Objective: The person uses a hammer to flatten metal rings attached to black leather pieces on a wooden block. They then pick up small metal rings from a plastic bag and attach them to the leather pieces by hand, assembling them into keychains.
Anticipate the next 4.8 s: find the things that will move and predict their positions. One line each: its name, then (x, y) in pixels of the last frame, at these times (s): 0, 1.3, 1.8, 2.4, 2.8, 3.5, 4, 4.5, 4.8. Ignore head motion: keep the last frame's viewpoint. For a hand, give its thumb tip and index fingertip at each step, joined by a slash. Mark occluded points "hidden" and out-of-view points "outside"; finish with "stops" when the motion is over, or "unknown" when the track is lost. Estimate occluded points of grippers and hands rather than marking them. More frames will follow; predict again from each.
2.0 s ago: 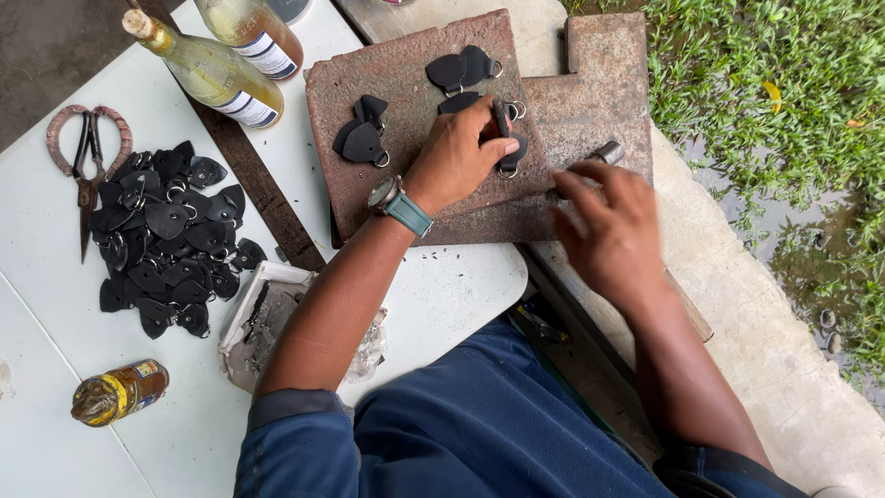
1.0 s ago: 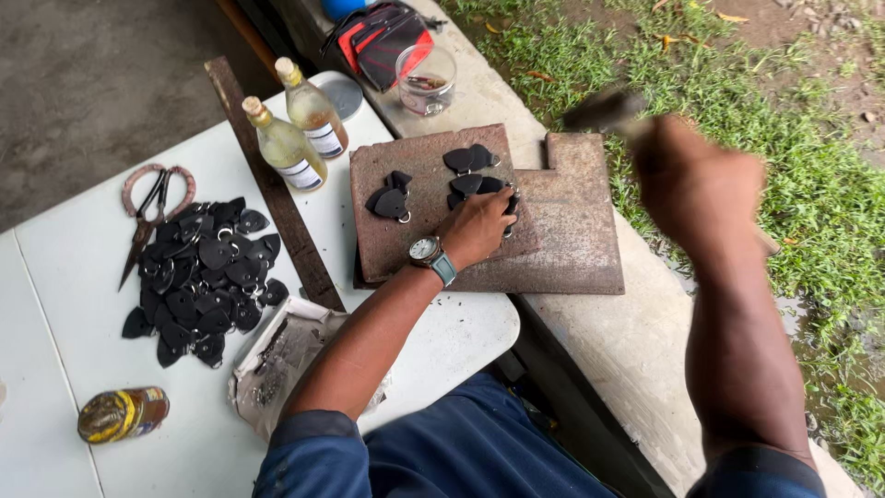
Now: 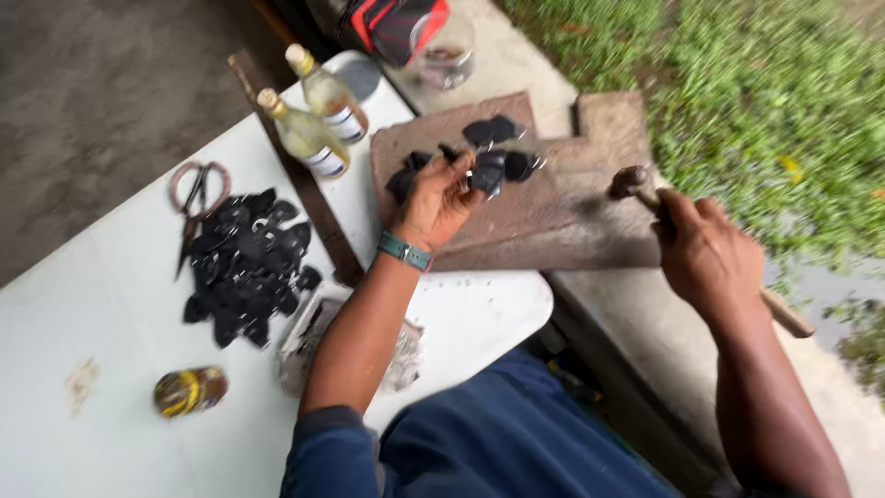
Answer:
ball-peen hammer with wooden handle: (698, 242) (679, 253) (647, 252) stops
dark metal punch rod: (454, 156) (428, 154) (379, 169) (387, 149) (432, 156) (490, 154) (459, 173) (490, 151) (492, 153)
black leather fob with metal ring: (485, 173) (467, 175) (403, 176) (406, 167) (404, 170) (399, 175) stops
black leather fob with metal ring: (469, 171) (469, 171) (469, 171) (469, 171) (469, 171) (511, 185) stops
left hand: (461, 160)/(469, 161) (434, 157)/(444, 156) (396, 176)/(392, 164) (403, 159)/(390, 164) (441, 159)/(433, 155) (509, 169)/(495, 174) (465, 196)/(462, 198) (506, 161)/(503, 164) (509, 161)/(505, 164)
right hand: (654, 224)/(662, 198) (644, 237)/(634, 199) (612, 251)/(615, 210) (410, 238)/(410, 191) (445, 270)/(434, 235) (547, 230)/(540, 207) (510, 238)/(513, 200) stops

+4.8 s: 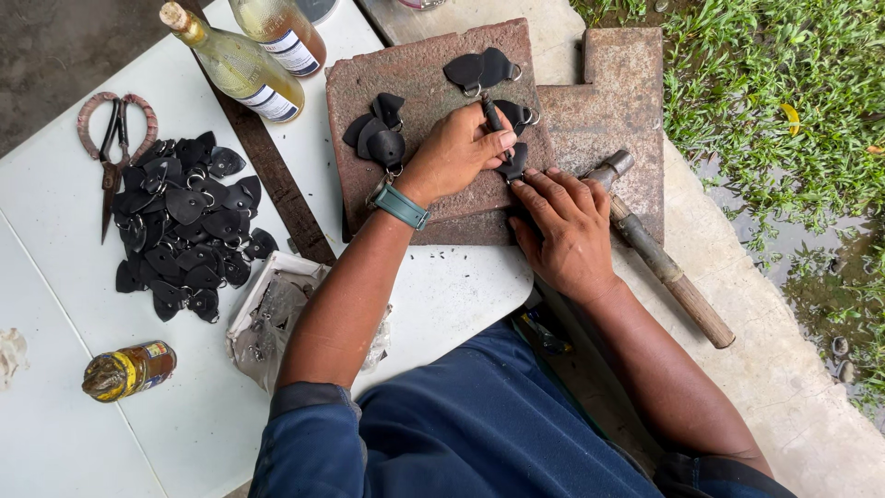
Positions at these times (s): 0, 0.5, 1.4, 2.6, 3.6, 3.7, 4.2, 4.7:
ball-peen hammer with wooden handle: (654, 252) (654, 252) (747, 148) (739, 170) (654, 260) stops
dark metal punch rod: (494, 122) (497, 123) (531, 150) (522, 147) (392, 147) (398, 158) (359, 126) (371, 126)
black leather fob with metal ring: (513, 160) (514, 162) (525, 175) (521, 171) (402, 150) (398, 142) (397, 148) (392, 150)
black leather fob with metal ring: (471, 126) (471, 126) (471, 126) (471, 126) (471, 126) (471, 126) (471, 126) (497, 128)
left hand: (513, 134)/(508, 134) (515, 135)/(510, 137) (529, 165)/(529, 135) (525, 159)/(516, 145) (407, 155)/(400, 139) (411, 164)/(406, 147) (383, 129)/(376, 137) (393, 125)/(404, 126)
right hand: (516, 221)/(517, 183) (514, 218)/(517, 180) (701, 145)/(737, 106) (691, 158)/(716, 151) (468, 253)/(472, 193) (417, 242)/(416, 183) (413, 201)/(416, 157) (502, 140)/(495, 127)

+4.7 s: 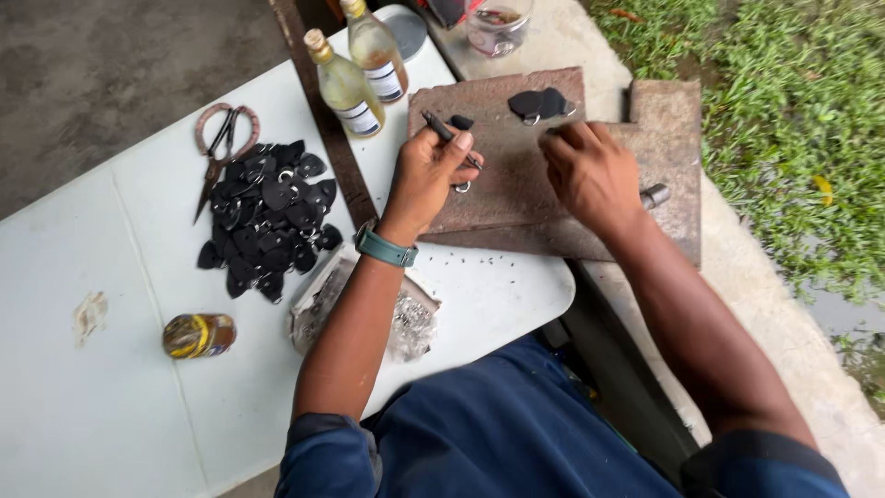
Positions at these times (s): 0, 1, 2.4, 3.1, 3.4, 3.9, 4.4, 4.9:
ball-peen hammer with wooden handle: (678, 277) (678, 277) outside (720, 245) (695, 264) (677, 269) stops
dark metal punch rod: (445, 134) (555, 137) (577, 165) (498, 121) (483, 132) (455, 156) (486, 149) (514, 143)
black leather fob with metal ring: (549, 144) (571, 157) (571, 185) (537, 149) (517, 160) (470, 161) stops
left hand: (465, 134)/(471, 138) (569, 146)/(559, 148) (577, 173)/(577, 150) (498, 128)/(511, 135) (482, 129)/(496, 133) (469, 164)/(466, 153) (471, 130)/(454, 140) (523, 119)/(515, 103)
right hand: (549, 159)/(543, 148) (575, 208)/(570, 185) (803, 101)/(806, 120) (679, 232)/(682, 195) (661, 243)/(670, 203) (508, 239)/(515, 192) (468, 212)/(473, 170) (555, 230)/(545, 201)

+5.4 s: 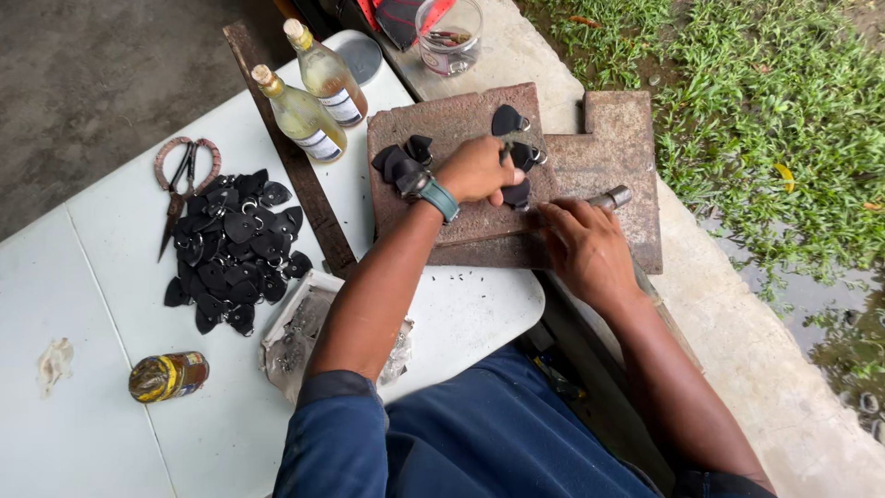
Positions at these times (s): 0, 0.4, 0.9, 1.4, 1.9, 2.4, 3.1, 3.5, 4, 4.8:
ball-peen hammer with wooden handle: (642, 281) (642, 281) (642, 281) (642, 281) (651, 269) (775, 107) (701, 125) (695, 159) (664, 248) (660, 251)
dark metal punch rod: (505, 152) (482, 182) (499, 151) (503, 155) (520, 162) (535, 172) (525, 180) (532, 163) (461, 155) (421, 171)
black leather fob with metal ring: (516, 192) (516, 185) (518, 178) (517, 181) (519, 185) (529, 195) (523, 199) (532, 186) (490, 183) (438, 165)
left hand: (521, 176)/(506, 179) (486, 195)/(482, 189) (513, 164)/(508, 165) (517, 165)/(511, 164) (523, 182)/(519, 172) (537, 184)/(531, 166) (527, 182)/(530, 156) (531, 180)/(522, 170) (462, 156)/(473, 157) (437, 176)/(430, 169)
right hand: (546, 233)/(542, 205) (522, 237)/(527, 203) (520, 238)/(523, 200) (519, 237)/(522, 199) (639, 273)/(646, 230) (707, 99)/(750, 86) (674, 97)/(693, 98) (658, 153)/(674, 139) (637, 231)/(643, 197) (442, 242)/(440, 194)

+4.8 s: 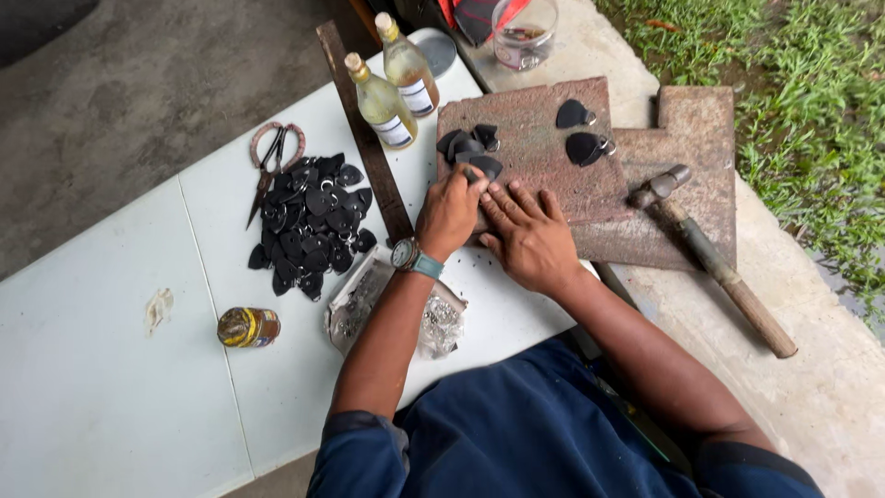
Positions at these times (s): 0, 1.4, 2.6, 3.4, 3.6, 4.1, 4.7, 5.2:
ball-peen hammer with wooden handle: (711, 260) (711, 260) (712, 256) (755, 114) (692, 152) (774, 115) (794, 104) (698, 175)
dark metal punch rod: (469, 174) (559, 160) (563, 169) (572, 191) (575, 186) (574, 184) (571, 183) (579, 189)
black leather fob with metal ring: (485, 169) (465, 187) stops
black leather fob with metal ring: (584, 148) (568, 189) (570, 199) stops
left hand: (483, 180)/(477, 174) (574, 177)/(564, 176) (574, 182)/(565, 179) (575, 198)/(573, 176) (578, 194)/(575, 172) (572, 196)/(572, 171) (573, 192)/(571, 168) (583, 197)/(579, 179)
right hand: (483, 242)/(485, 197) (569, 247)/(575, 216) (694, 240)/(705, 211) (722, 104)/(727, 114) (692, 138)/(660, 123) (741, 118)/(763, 130) (759, 104)/(803, 79) (667, 179)/(700, 152)

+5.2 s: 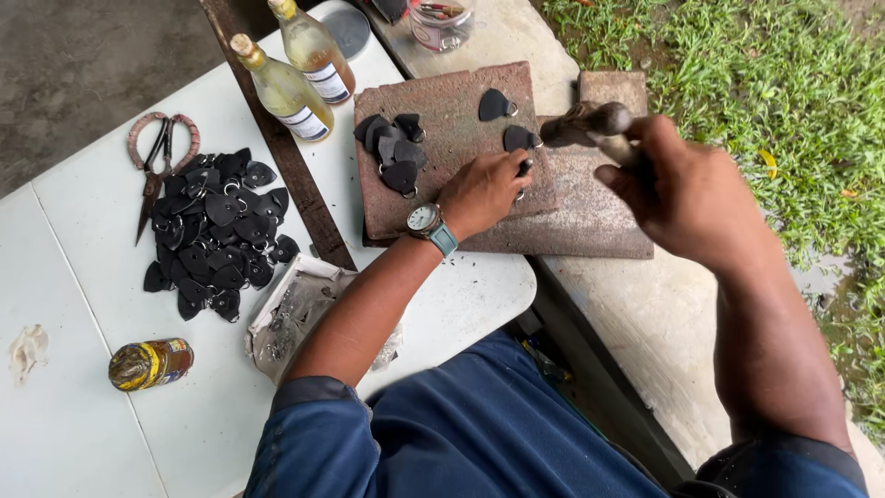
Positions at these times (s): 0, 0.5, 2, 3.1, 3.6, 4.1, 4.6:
ball-peen hammer with wooden handle: (647, 159) (830, 120) (635, 259) (631, 250) stops
dark metal punch rod: (524, 169) (520, 161) (381, 158) hidden (419, 128) (482, 131) (510, 132)
black leather fob with metal ring: (519, 187) (518, 182) (415, 169) (409, 150) (406, 159) (404, 169) (404, 169)
black leather fob with metal ring: (517, 138) (517, 138) (517, 138) (517, 138) (519, 141) (514, 166) (525, 166)
left hand: (529, 177)/(523, 157) (528, 175)/(523, 157) (406, 163)/(407, 163) (416, 156)/(401, 163) (438, 140)/(437, 146) (495, 156)/(486, 155) (525, 150)/(515, 141)
right hand: (615, 163)/(648, 132) (670, 138)/(682, 117) (598, 235)/(609, 190) (417, 243)/(415, 189) (515, 157)/(512, 123) (527, 221)/(531, 190) (528, 225)/(531, 184)

